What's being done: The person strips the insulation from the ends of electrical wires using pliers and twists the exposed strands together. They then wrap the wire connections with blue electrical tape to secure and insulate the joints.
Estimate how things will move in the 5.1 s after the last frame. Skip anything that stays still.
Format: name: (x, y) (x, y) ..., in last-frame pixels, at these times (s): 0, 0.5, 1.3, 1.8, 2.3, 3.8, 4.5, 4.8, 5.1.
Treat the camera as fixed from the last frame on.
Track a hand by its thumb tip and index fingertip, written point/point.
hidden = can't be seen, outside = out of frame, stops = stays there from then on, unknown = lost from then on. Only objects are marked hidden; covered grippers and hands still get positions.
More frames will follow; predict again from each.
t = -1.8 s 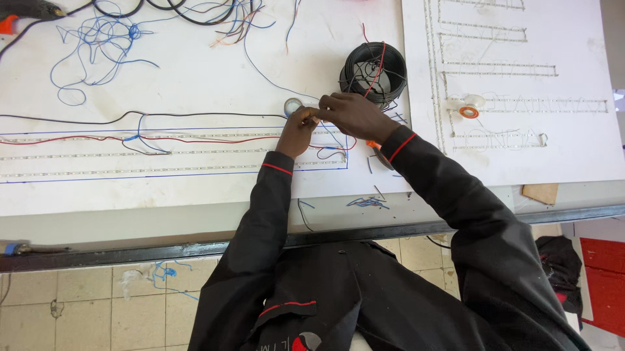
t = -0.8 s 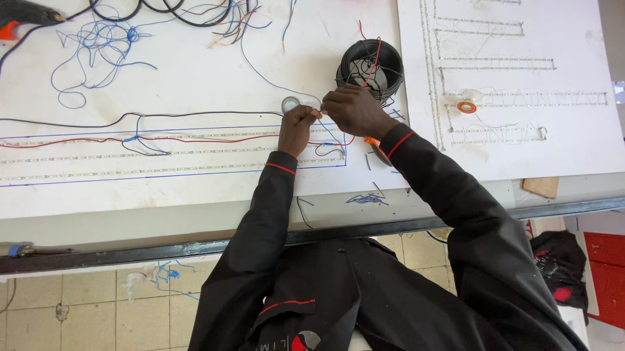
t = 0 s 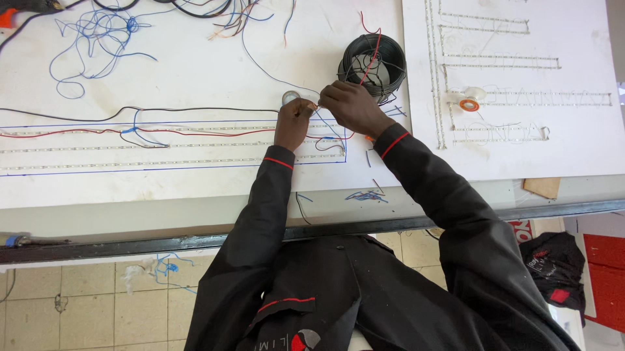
black wire spool: (373, 66) (373, 66) (373, 66) (373, 66) (373, 66) (373, 66) (391, 62) (396, 19) (417, 14)
thin black wire: (314, 107) (316, 107) (313, 109) (318, 110) (316, 113) (312, 110) (305, 115) stops
left hand: (311, 105)/(316, 106) (315, 108)/(317, 108) (319, 115)/(308, 102) (320, 120)/(320, 116) (319, 120)/(317, 119) (314, 111)/(317, 109) (306, 115)/(305, 120) (301, 115)/(302, 120) (309, 110)/(307, 117)
right hand: (322, 101)/(320, 103) (318, 102)/(317, 102) (320, 104)/(319, 106) (328, 109)/(327, 114) (323, 112)/(320, 109) (328, 92)/(320, 84) (395, 50)/(392, 48) (398, 12)/(392, 6) (378, 32)/(372, 29)

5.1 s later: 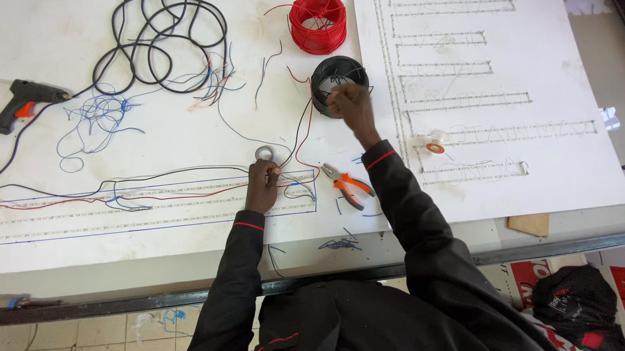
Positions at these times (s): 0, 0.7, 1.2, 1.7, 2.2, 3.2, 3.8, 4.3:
orange-handled pliers: (346, 183) (346, 183) (343, 181) (346, 132) (341, 97) (369, 83) (300, 99) (351, 147)
roll of blue electrical tape: (264, 154) (264, 154) (264, 154) (264, 154) (264, 154) (264, 154) (264, 154) (234, 153)
thin black wire: (277, 169) (274, 179) (276, 176) (283, 175) (279, 177) (266, 184) (240, 170) (250, 180)
left hand: (278, 166)/(277, 172) (276, 161)/(264, 154) (294, 114)/(306, 115) (296, 133)/(308, 134) (297, 127)/(308, 128) (267, 126)/(277, 127) (227, 175)/(234, 166) (238, 164)/(242, 160)
right hand: (333, 92)/(330, 90) (317, 108)/(306, 109) (339, 194)/(346, 163) (345, 132)/(338, 127) (343, 85)/(333, 95) (362, 81)/(358, 79) (294, 104)/(298, 101) (342, 142)/(351, 139)

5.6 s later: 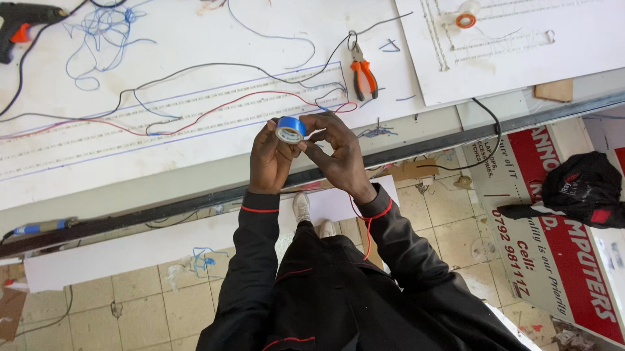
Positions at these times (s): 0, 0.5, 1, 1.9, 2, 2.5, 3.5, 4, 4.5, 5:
roll of blue electrical tape: (290, 130) (294, 136) (228, 92) (157, 93) (158, 95) (159, 100) (173, 102) (175, 101) (160, 80) (126, 69)
left hand: (271, 124)/(289, 127) (278, 139)/(289, 134) (225, 104)/(232, 98) (158, 105)/(163, 103) (156, 105)/(164, 105) (153, 104)/(161, 108) (169, 106)/(178, 108) (178, 106)/(179, 86) (165, 77)/(170, 70) (127, 52)/(135, 63)
right hand: (300, 140)/(300, 117) (305, 139)/(302, 123) (239, 101)/(237, 91) (173, 100)/(168, 97) (174, 102)/(170, 100) (172, 102)/(168, 99) (185, 106)/(183, 108) (182, 109)/(180, 109) (179, 99)/(180, 108) (219, 105)/(218, 113)

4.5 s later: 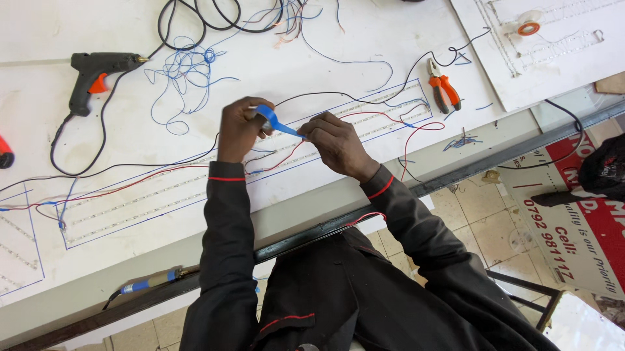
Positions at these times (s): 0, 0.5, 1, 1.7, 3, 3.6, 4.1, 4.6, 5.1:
roll of blue electrical tape: (264, 117) (232, 110) (284, 112) (293, 112) (330, 55) stops
thin black wire: (371, 102) (371, 102) (371, 102) (371, 102) hidden (365, 112) (384, 99) stops
strip of blue tape: (288, 130) (290, 125) (283, 138) (308, 136) (423, 102) (431, 96) (415, 96) (403, 103) (391, 119)
left hand: (267, 114)/(273, 106) (233, 94)/(237, 104) (303, 103)/(290, 107) (307, 104)/(305, 113) (414, 92)/(412, 100) (365, 115)/(369, 108) (387, 99)/(385, 102) (386, 94)/(388, 102) (382, 99)/(385, 86)
right hand: (306, 135)/(307, 144) (336, 136)/(335, 144) (292, 138)/(288, 107) (307, 119)/(297, 123) (430, 102)/(422, 92) (431, 95)/(423, 101) (413, 92)/(406, 98) (406, 101)/(399, 106) (389, 100)/(383, 103)

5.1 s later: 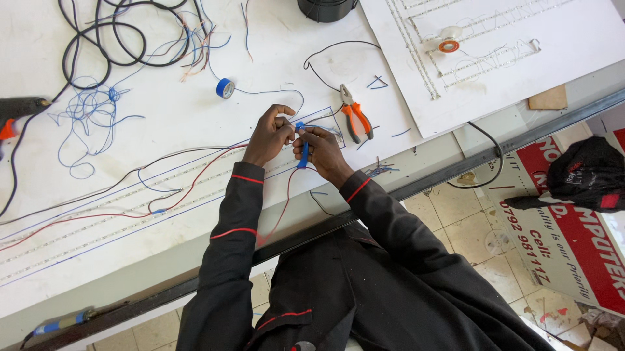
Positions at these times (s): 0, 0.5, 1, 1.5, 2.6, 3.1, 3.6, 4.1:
thin red wire: (236, 144) (236, 144) (236, 144) (236, 144) (236, 144) (290, 144) (291, 147) (252, 160)
strip of blue tape: (304, 148) (308, 148) (311, 128) (303, 124) (296, 136) (296, 137) (301, 133) (298, 131)
left hand: (291, 129)/(294, 115) (291, 127)/(301, 123) (297, 131)/(298, 135) (294, 135)/(297, 133) (295, 124)/(306, 127) (296, 123)/(302, 129) (295, 114)/(301, 120) (297, 115)/(301, 122)
right hand: (299, 130)/(296, 132) (303, 128)/(298, 138) (301, 104)/(297, 115) (294, 105)/(291, 118) (305, 139)/(300, 134) (314, 132)/(304, 126) (321, 135)/(313, 133) (311, 129)/(314, 121)

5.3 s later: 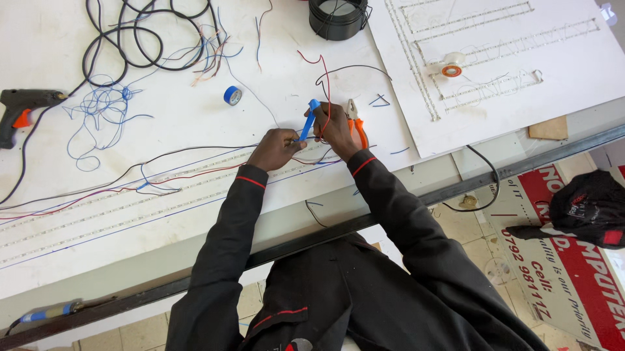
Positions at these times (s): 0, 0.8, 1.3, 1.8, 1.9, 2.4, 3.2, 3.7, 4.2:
strip of blue tape: (309, 120) (312, 122) (310, 120) (306, 142) (307, 145) (308, 145) (304, 131) (308, 136) (309, 148)
loose thin blue wire: (254, 95) (268, 79) stops
left hand: (303, 143)/(299, 148) (259, 136)/(238, 94) (306, 143)/(308, 137) (303, 151)/(309, 148) (300, 151)/(307, 148) (304, 138)/(308, 132) (294, 116)/(284, 116) (307, 145)/(303, 143) (303, 140)/(309, 139)
right hand: (311, 104)/(310, 119) (316, 108)/(307, 117) (312, 108)/(310, 122) (335, 107)/(322, 99) (350, 105)/(324, 95) (314, 136)/(309, 136) (310, 140)/(308, 134) (312, 140)/(308, 137) (316, 135)/(306, 129)

